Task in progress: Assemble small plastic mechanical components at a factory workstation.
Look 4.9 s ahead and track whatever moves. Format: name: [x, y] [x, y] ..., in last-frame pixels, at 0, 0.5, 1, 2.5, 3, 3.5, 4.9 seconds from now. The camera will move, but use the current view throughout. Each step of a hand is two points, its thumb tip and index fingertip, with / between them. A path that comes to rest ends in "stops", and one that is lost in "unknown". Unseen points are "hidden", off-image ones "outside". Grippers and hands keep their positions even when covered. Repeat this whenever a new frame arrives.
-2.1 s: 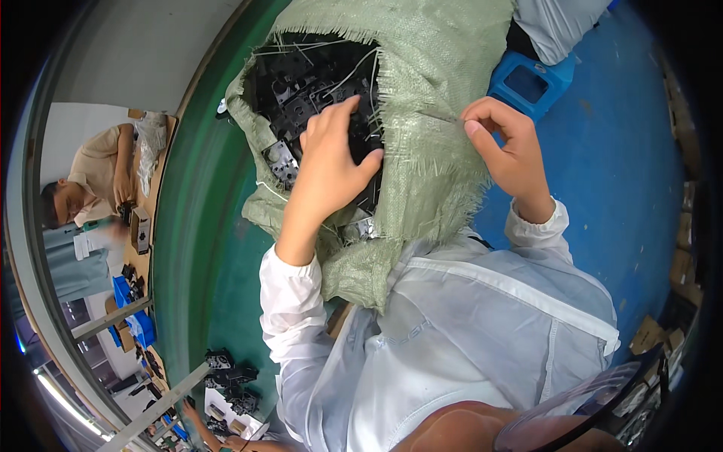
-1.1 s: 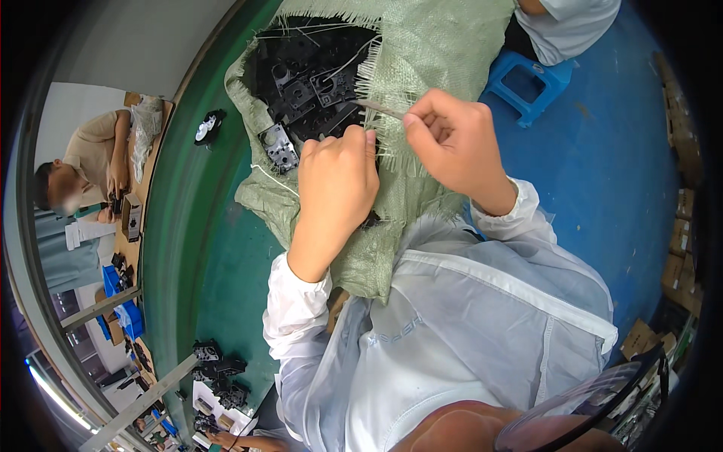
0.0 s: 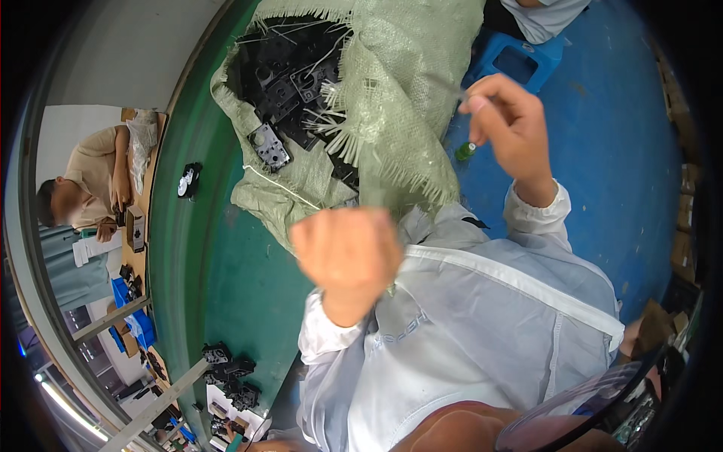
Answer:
thin metal blade: [444, 86] [532, 80] [488, 62] hidden hidden hidden hidden
black housing with white gears: [189, 181] [189, 181] [189, 181] [182, 287] [198, 308] [184, 322] [188, 318]
black plastic cover: [269, 147] [269, 147] [269, 147] [269, 147] [276, 157] [259, 163] [218, 265]
left hand: [379, 206]/[380, 220] [510, 199]/[507, 194] [445, 153]/[436, 155] [212, 281]/[212, 281] [237, 277]/[237, 271] [216, 274]/[221, 264] [215, 268]/[229, 262]
right hand: [476, 97]/[469, 104] [549, 98]/[539, 102] [508, 77]/[499, 80] unknown

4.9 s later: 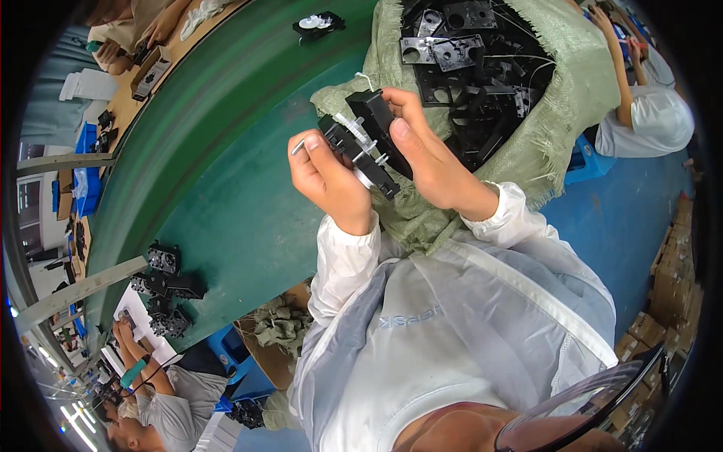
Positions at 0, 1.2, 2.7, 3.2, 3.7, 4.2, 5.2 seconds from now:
black housing with white gears: [356, 155] [365, 139] [293, 58] stops
black plastic cover: [378, 127] [379, 128] [305, 46] stops
black housing with white gears: [317, 26] [317, 26] [197, 121] [194, 145] [259, 197] stops
left hand: [305, 133]/[324, 139] [343, 127]/[341, 115] [184, 148]/[178, 141] [193, 164]/[188, 167] [257, 234]/[255, 230] outside outside
right hand: [398, 121]/[378, 98] [394, 114]/[374, 100] [427, 345]/[413, 406] [398, 405]/[371, 417] [654, 274]/[685, 208] unknown

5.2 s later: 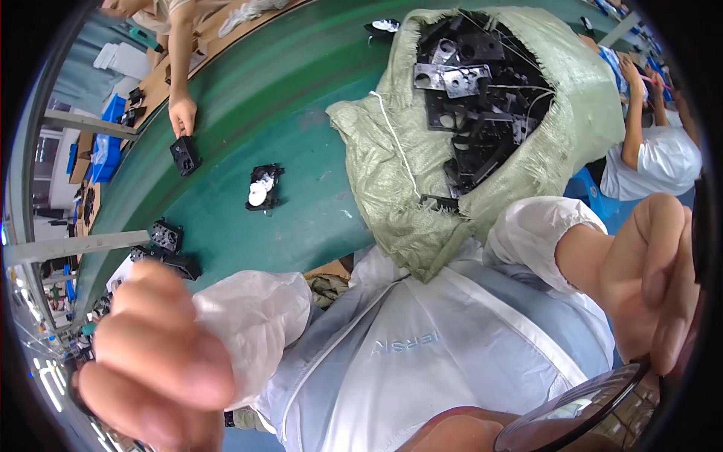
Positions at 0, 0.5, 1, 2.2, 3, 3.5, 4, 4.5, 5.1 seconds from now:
black housing with white gears: [384, 28] [384, 28] [384, 28] [384, 28] [384, 28] [384, 28] [384, 28] [284, 11] [315, 138]
black plastic cover: hidden hidden hidden hidden hidden hidden hidden [492, 121] [437, 113]
left hand: outside/[190, 426] outside unknown
right hand: [682, 312]/[669, 344] [678, 304]/[674, 320] [670, 344]/[667, 356] [627, 299]/[640, 309] [614, 344]/[637, 353] [597, 378]/[635, 383] [477, 112]/[476, 92] [505, 112]/[506, 103] [466, 120]/[446, 110]

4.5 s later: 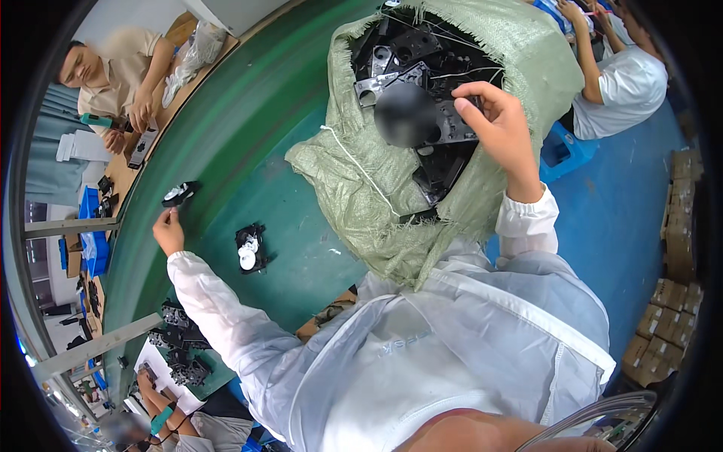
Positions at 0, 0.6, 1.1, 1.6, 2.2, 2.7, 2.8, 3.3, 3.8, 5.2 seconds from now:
black housing with white gears: [181, 194] [275, 206] [277, 251] [284, 246] [302, 234] [296, 240] [294, 242] [289, 245] [284, 251] [286, 245]
black plastic cover: [446, 122] [385, 141] [365, 173] [362, 184] [323, 214] [314, 219] [313, 221] [314, 218] [313, 221] [303, 225]
left hand: [172, 211]/[170, 212] [249, 231]/[246, 226] [254, 263]/[248, 234] [260, 225]/[279, 213] [278, 202]/[294, 210] [283, 201]/[298, 209] [283, 200]/[298, 207] [288, 200]/[301, 203] [290, 198]/[302, 200] [292, 194]/[304, 196]
right hand: [456, 109]/[455, 98] [419, 131]/[397, 128] [409, 153]/[351, 139] [372, 206]/[359, 148] [364, 207]/[335, 168] [365, 208]/[334, 167] [365, 209]/[334, 168] [364, 210]/[333, 175] [370, 203]/[350, 163] [362, 211]/[334, 181]

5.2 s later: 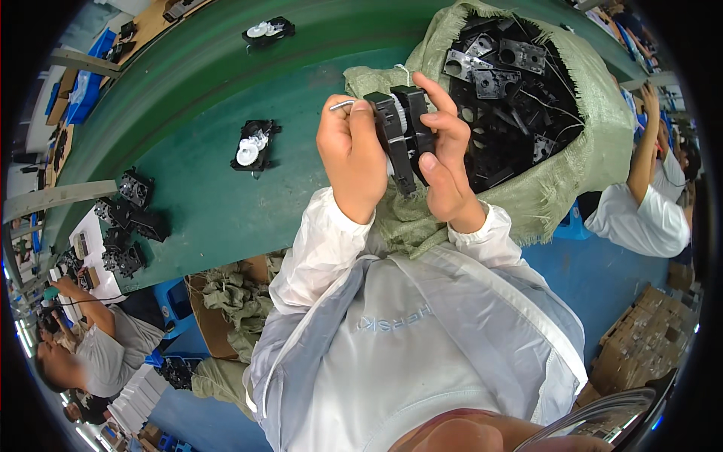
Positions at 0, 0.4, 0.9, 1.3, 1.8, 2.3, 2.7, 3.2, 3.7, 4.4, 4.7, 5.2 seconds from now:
black housing with white gears: [391, 138] [391, 132] [402, 140] [401, 120] [315, 6] stops
black plastic cover: [417, 130] [411, 129] [411, 133] [408, 115] outside stops
black housing with white gears: [268, 32] [268, 32] [268, 32] [268, 32] [268, 32] [174, 87] [159, 82] [183, 74] [396, 155] [384, 126] [387, 126] [368, 125]
black plastic cover: hidden hidden hidden hidden hidden hidden [535, 98] [535, 71] [417, 122] [389, 106] [389, 108] [376, 110]
left hand: [357, 103]/[367, 112] [364, 103]/[372, 102] [400, 167]/[375, 130] [389, 139]/[372, 104] [256, 29]/[241, 24] [159, 114]/[155, 109] [139, 96]/[140, 100] [125, 108]/[138, 90] [269, 103]/[286, 100] [286, 92]/[304, 101] [290, 92]/[306, 100] [297, 94]/[315, 103]
right hand: [429, 159]/[422, 114] [416, 157]/[412, 112] [460, 123]/[439, 77] [454, 108]/[429, 86] [474, 146]/[467, 122] [522, 116]/[523, 91] [528, 110]/[527, 86] [522, 89]/[529, 74] [443, 116]/[418, 92] [398, 128]/[382, 82] [396, 131]/[379, 88] [388, 132]/[374, 102]

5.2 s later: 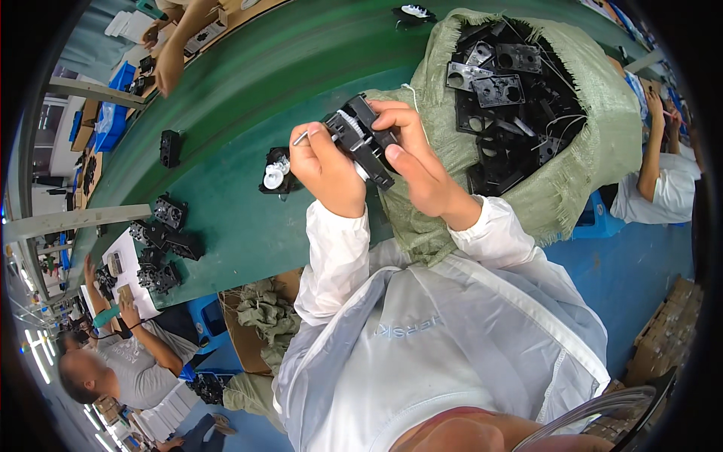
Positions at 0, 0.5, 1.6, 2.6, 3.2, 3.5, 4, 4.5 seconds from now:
black housing with white gears: [356, 149] [359, 133] [281, 69] hidden [229, 90] stops
black plastic cover: [373, 133] [380, 127] [277, 67] hidden [228, 86] stops
black housing with white gears: [413, 15] [413, 15] [413, 15] [320, 0] [363, 114] [369, 114] [369, 122] [374, 113]
black plastic cover: [498, 92] [498, 92] [490, 87] [478, 84] [371, 109] [376, 111] [370, 122] [368, 115]
left hand: [311, 123]/[329, 130] [336, 116]/[346, 114] [275, 77]/[263, 72] [276, 26]/[270, 23] [291, 103]/[304, 96] [301, 99]/[314, 98] [320, 103]/[333, 109] [387, 141]/[345, 104]
right hand: [394, 151]/[379, 124] [398, 145]/[387, 105] [491, 99]/[484, 70] [506, 67]/[474, 55] [391, 94]/[365, 65] [392, 95]/[365, 66] [390, 106]/[365, 79] [404, 96]/[399, 68]

